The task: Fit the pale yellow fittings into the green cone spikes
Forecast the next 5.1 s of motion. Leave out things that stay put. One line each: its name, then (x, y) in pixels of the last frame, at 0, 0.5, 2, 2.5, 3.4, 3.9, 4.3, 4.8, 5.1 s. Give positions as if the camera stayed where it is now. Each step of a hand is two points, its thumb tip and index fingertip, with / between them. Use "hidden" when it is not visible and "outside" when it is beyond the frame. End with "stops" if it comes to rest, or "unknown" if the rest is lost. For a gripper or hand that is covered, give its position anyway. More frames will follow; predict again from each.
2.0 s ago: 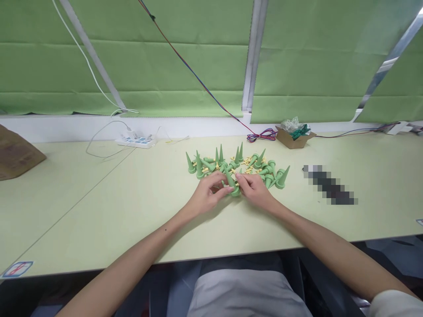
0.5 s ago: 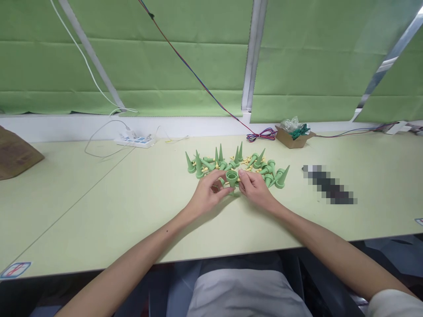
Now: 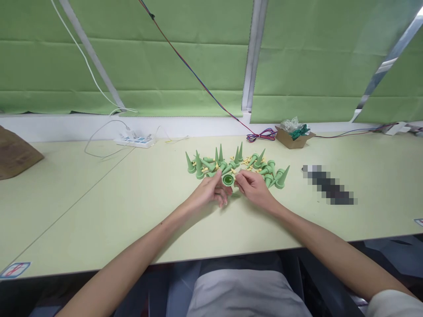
left hand: (226, 170)/(230, 190) (228, 174)/(230, 186) (234, 182)/(228, 192) (234, 190)/(228, 184) (225, 170)/(231, 191) (231, 179)/(234, 194) (235, 189)/(229, 192) (231, 180)/(220, 195) (230, 176)/(227, 190)

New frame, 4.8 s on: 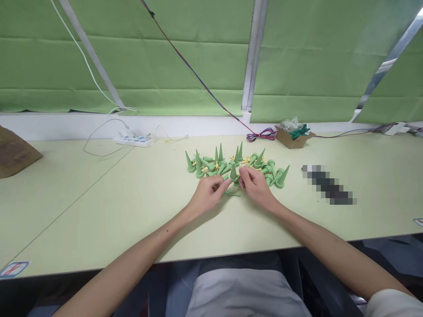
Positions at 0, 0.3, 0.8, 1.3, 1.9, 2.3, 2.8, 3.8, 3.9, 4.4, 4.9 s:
green cone spike: (233, 174) (232, 175) (229, 183) (232, 190) (230, 178) (227, 181) (229, 180) (230, 177) (229, 178) (230, 185) (231, 181)
left hand: (231, 180)/(220, 195) (230, 175)/(227, 189) (230, 174)/(228, 192) (235, 184)/(224, 190) (231, 184)/(228, 182) (225, 169)/(227, 190) (235, 184)/(227, 193) (228, 172)/(227, 192) (228, 172)/(228, 193) (233, 180)/(227, 191) (235, 188)/(230, 181)
right hand: (240, 168)/(244, 184) (238, 169)/(241, 184) (235, 175)/(237, 187) (237, 173)/(240, 190) (238, 170)/(242, 191) (234, 173)/(239, 189) (235, 175)/(239, 190) (236, 171)/(242, 187) (234, 174)/(242, 188) (236, 174)/(241, 188) (236, 171)/(245, 194)

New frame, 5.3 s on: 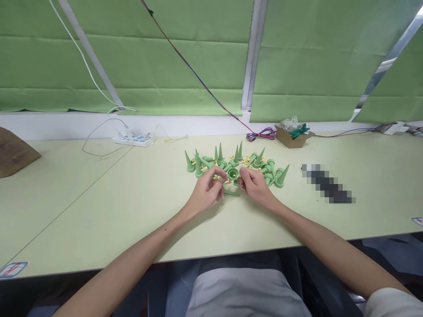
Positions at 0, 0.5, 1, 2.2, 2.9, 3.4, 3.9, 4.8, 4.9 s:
green cone spike: (233, 174) (229, 183) (230, 180) (231, 185) (230, 180) (228, 175) (226, 182) (229, 180) (229, 179)
left hand: (227, 178)/(226, 179) (230, 174)/(232, 190) (235, 186)/(228, 192) (233, 179)/(230, 193) (234, 189)/(228, 181) (233, 185)/(228, 180) (228, 171)/(230, 189) (234, 187)/(229, 185) (233, 186)/(229, 181)
right hand: (241, 168)/(243, 186) (235, 174)/(240, 188) (235, 174)/(242, 190) (235, 173)/(242, 188) (234, 171)/(243, 194) (235, 171)/(242, 186) (233, 177)/(236, 186) (234, 174)/(243, 190) (234, 173)/(242, 189)

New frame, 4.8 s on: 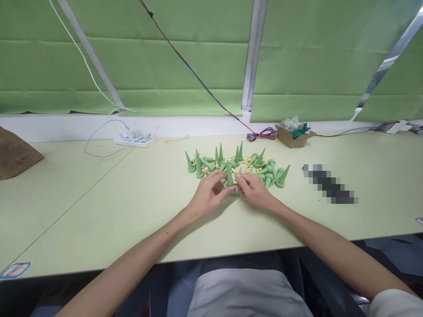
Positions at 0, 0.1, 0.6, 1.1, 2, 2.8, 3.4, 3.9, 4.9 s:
green cone spike: (230, 180) (229, 180) (229, 178) (232, 189) (229, 179) (230, 181) (231, 176) (230, 185) (237, 173)
left hand: (235, 187)/(230, 185) (234, 186)/(230, 181) (229, 172)/(229, 195) (238, 185)/(228, 191) (228, 171)/(229, 186) (234, 184)/(227, 188) (230, 174)/(227, 192) (232, 177)/(229, 189) (233, 180)/(228, 185)
right hand: (235, 175)/(244, 190) (235, 173)/(243, 189) (234, 175)/(240, 187) (237, 174)/(245, 188) (236, 174)/(241, 186) (233, 175)/(244, 190) (237, 171)/(243, 184) (234, 175)/(236, 185) (242, 166)/(246, 183)

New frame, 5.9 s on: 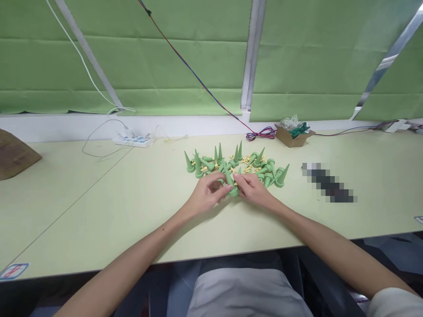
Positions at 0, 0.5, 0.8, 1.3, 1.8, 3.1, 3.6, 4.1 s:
green cone spike: (231, 183) (229, 179) (230, 171) (232, 186) (230, 181) (230, 184) (231, 186) (232, 192)
pale yellow fitting: (235, 183) (234, 180) (237, 173) (234, 177) (237, 182) (234, 185) (235, 186) hidden
left hand: (234, 186)/(227, 190) (229, 183)/(229, 181) (228, 174)/(225, 185) (231, 177)/(227, 191) (232, 187)/(231, 177) (236, 188)/(228, 191) (238, 188)/(227, 194) (235, 188)/(228, 192)

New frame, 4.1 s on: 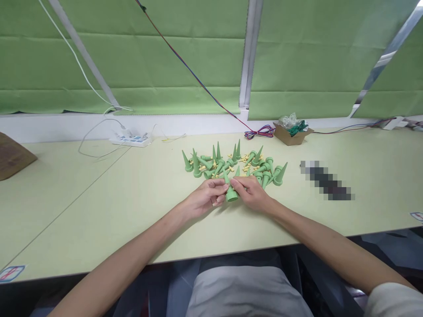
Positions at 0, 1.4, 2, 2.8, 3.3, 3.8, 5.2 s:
green cone spike: (231, 191) (227, 188) (226, 185) (226, 184) (225, 185) (225, 185) (225, 216)
pale yellow fitting: hidden hidden (229, 189) (229, 187) (229, 188) (228, 189) (232, 213)
left hand: (233, 187)/(227, 191) (229, 174)/(225, 187) (227, 177)/(223, 194) (228, 175)/(220, 192) (229, 177)/(224, 193) (229, 177)/(225, 194) (225, 205)/(227, 212)
right hand: (231, 181)/(243, 192) (228, 180)/(242, 189) (224, 190)/(238, 195) (223, 189)/(238, 194) (223, 191)/(238, 194) (224, 191)/(238, 194) (229, 178)/(225, 178)

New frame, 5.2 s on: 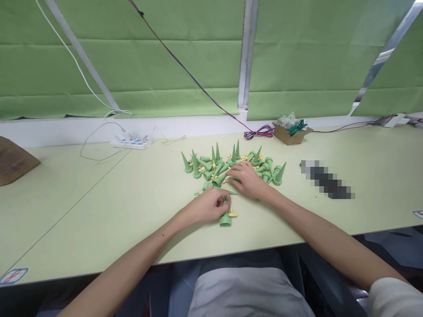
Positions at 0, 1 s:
left hand: (225, 206)/(227, 213) (225, 196)/(228, 199)

